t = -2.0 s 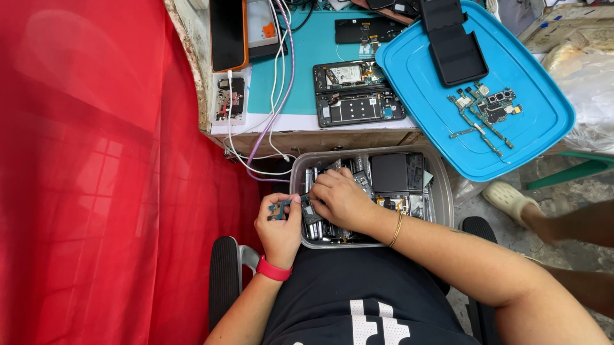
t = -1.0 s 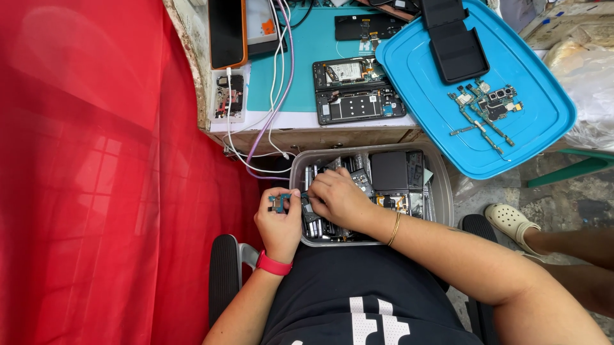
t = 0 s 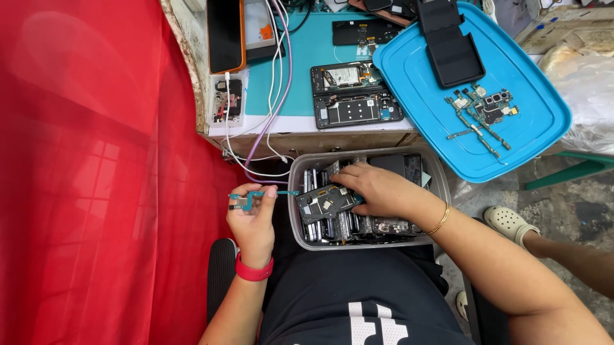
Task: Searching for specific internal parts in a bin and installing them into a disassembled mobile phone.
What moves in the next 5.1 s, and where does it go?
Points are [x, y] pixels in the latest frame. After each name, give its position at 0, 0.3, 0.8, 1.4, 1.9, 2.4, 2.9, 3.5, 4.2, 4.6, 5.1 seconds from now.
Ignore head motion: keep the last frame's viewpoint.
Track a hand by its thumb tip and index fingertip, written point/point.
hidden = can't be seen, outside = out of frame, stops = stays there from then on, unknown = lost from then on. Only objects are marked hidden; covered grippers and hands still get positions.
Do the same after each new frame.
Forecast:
teal circuit board with a long thin arm: [248, 199] [248, 199] [249, 200] [252, 195] [267, 201] [276, 203] [268, 205] [267, 204] [259, 204] [260, 205] [264, 206]
black phone midframe: [326, 202] [332, 205] [341, 215] [327, 202] stops
bunch of narrow green circuit boards: [473, 116] [473, 116] [473, 116] [473, 116] [473, 116] [473, 116] [478, 112] [361, 184] [358, 194] stops
phone motherboard with camera module: [496, 105] [496, 105] [496, 105] [496, 105] [496, 105] [496, 105] [496, 105] [496, 105] [498, 106] [514, 92] [361, 188]
left hand: [272, 188]/[258, 185] [276, 189]/[262, 186] [276, 191]/[262, 187] [262, 192]/[273, 199] [280, 196]/[279, 202] [287, 196]/[288, 198] [279, 198]/[279, 198] [278, 194]/[278, 193] [269, 196]/[270, 196] stops
right hand: [356, 212]/[335, 180] [366, 212]/[340, 179] [362, 190]/[329, 188] [418, 217]/[421, 194] [465, 203]/[465, 192] [480, 146]/[500, 130] [498, 143]/[501, 137] [369, 206]/[367, 199] [479, 121]/[529, 106] [500, 110]/[546, 83] [376, 198]/[371, 179]

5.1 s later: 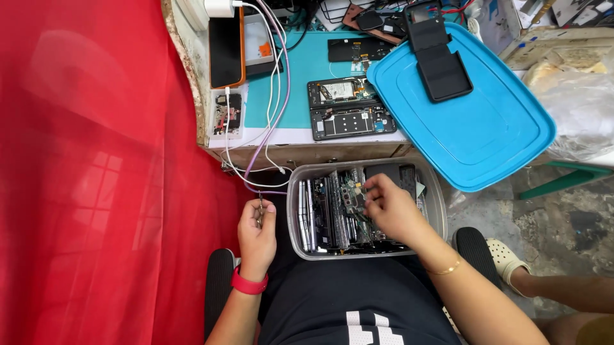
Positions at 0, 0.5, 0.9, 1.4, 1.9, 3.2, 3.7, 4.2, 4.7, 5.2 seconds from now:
teal circuit board with a long thin arm: [260, 215] [258, 213] [268, 209] [261, 214] [263, 213] [266, 217] [276, 214] [293, 217] [276, 212] [287, 191]
black flip phone case: [436, 52] [436, 52] [434, 49] [434, 71] [327, 218] hidden hidden hidden hidden hidden
blue plastic lid: [460, 106] [460, 106] [460, 106] [460, 106] [460, 106] [387, 224] [371, 209] stops
left hand: [269, 206]/[270, 205] [268, 205]/[268, 205] [278, 201]/[278, 201] [271, 206]/[271, 205] [274, 206]/[273, 205] [280, 211]/[285, 205] [292, 207]/[284, 199] [290, 219]/[289, 207] [291, 208]/[289, 204] [295, 189]/[295, 190]
right hand: [370, 206]/[365, 188] [497, 150]/[500, 149] [430, 82]/[463, 48] [436, 98]/[455, 61] [352, 223]/[352, 198] [442, 181]/[436, 170] [436, 161]/[432, 153] [427, 161]/[430, 158] [431, 165]/[431, 166] [433, 165]/[431, 160]

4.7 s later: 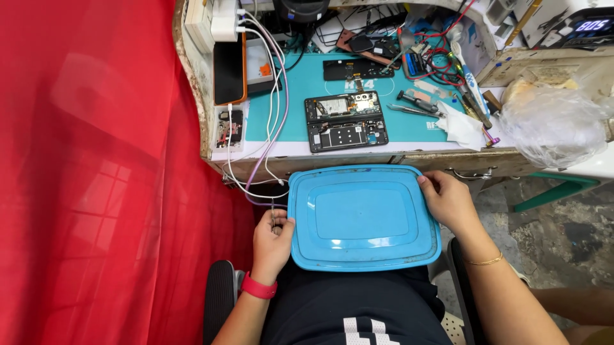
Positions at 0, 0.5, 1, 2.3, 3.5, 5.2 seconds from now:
teal circuit board with a long thin arm: [274, 222] [284, 202] [283, 187] [305, 97] [308, 79] [308, 79]
blue plastic lid: [364, 218] [366, 218] [365, 220] [368, 227] outside hidden
clear plastic bin of phone parts: [364, 220] [367, 222] [366, 223] [368, 230] outside hidden
left hand: [290, 218]/[287, 215] [293, 200]/[293, 202] [296, 182]/[293, 177] [302, 113]/[303, 95] [482, 185]/[491, 170] [327, 228]/[321, 223]
right hand: [422, 176]/[422, 177] [424, 176]/[422, 172] [421, 170]/[417, 174] [435, 240]/[410, 234] outside unknown

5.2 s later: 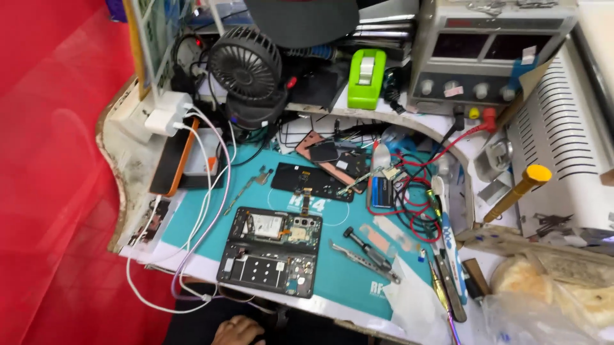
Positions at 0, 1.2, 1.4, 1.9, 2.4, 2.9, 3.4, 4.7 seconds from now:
teal circuit board with a long thin arm: [260, 177] [260, 177] [260, 177] [261, 175] [270, 183] [286, 271] [298, 269] [306, 274]
left hand: [265, 340]/[264, 329] [255, 343]/[252, 335] [228, 325]/outside [230, 187]/[227, 185] [218, 186]/[221, 189] [237, 253]/[238, 259] [237, 246]/[251, 240] [257, 276]/[277, 263]

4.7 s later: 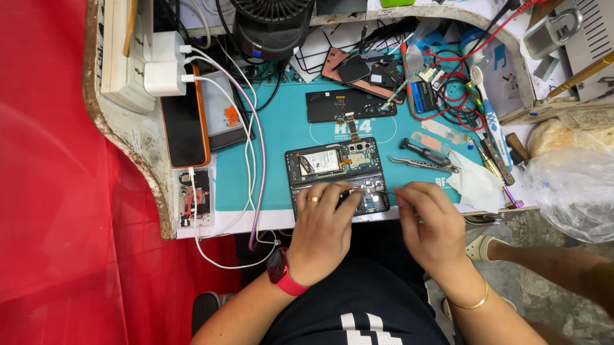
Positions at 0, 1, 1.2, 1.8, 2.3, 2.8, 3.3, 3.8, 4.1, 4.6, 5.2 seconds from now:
left hand: [344, 211]/[362, 194] [343, 222]/[358, 195] [341, 224]/[357, 198] [298, 203]/[304, 184] [314, 198]/[313, 192] [301, 205]/[324, 188] [329, 203]/[340, 190] [351, 185]/[363, 188] [350, 181]/[362, 185] [365, 193]/[364, 192] [362, 192]/[365, 189]
right hand: [402, 194]/[396, 190] [379, 205]/[371, 196] [380, 203]/[363, 195] [379, 201]/[367, 188] [378, 202]/[365, 187] [386, 200]/[364, 191] [382, 194]/[372, 191] [380, 195]/[371, 192] [380, 197]/[369, 193] [381, 208]/[375, 202] [380, 211]/[375, 200]

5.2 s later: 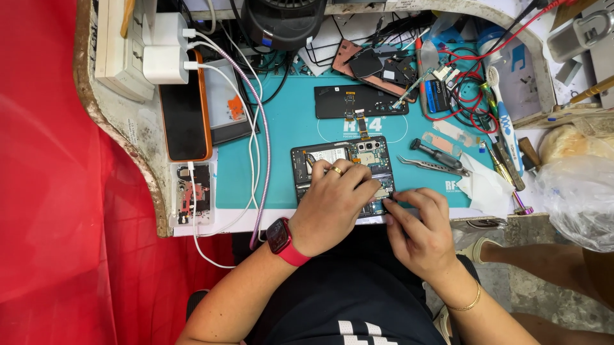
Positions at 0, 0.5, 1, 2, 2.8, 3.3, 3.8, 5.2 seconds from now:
left hand: [371, 192]/[374, 190] [371, 193]/[373, 190] [371, 194]/[375, 187] [374, 198]/[377, 186] [375, 202]/[378, 186] [376, 204]/[378, 186] [373, 203]/[377, 189] [376, 202]/[366, 199]
right hand: [389, 213]/[384, 201] [390, 212]/[382, 201] [390, 213]/[381, 207] [389, 197]/[390, 196] [389, 196]/[391, 196] [390, 194]/[393, 195] [388, 200]/[392, 200] [446, 165]/[437, 151]

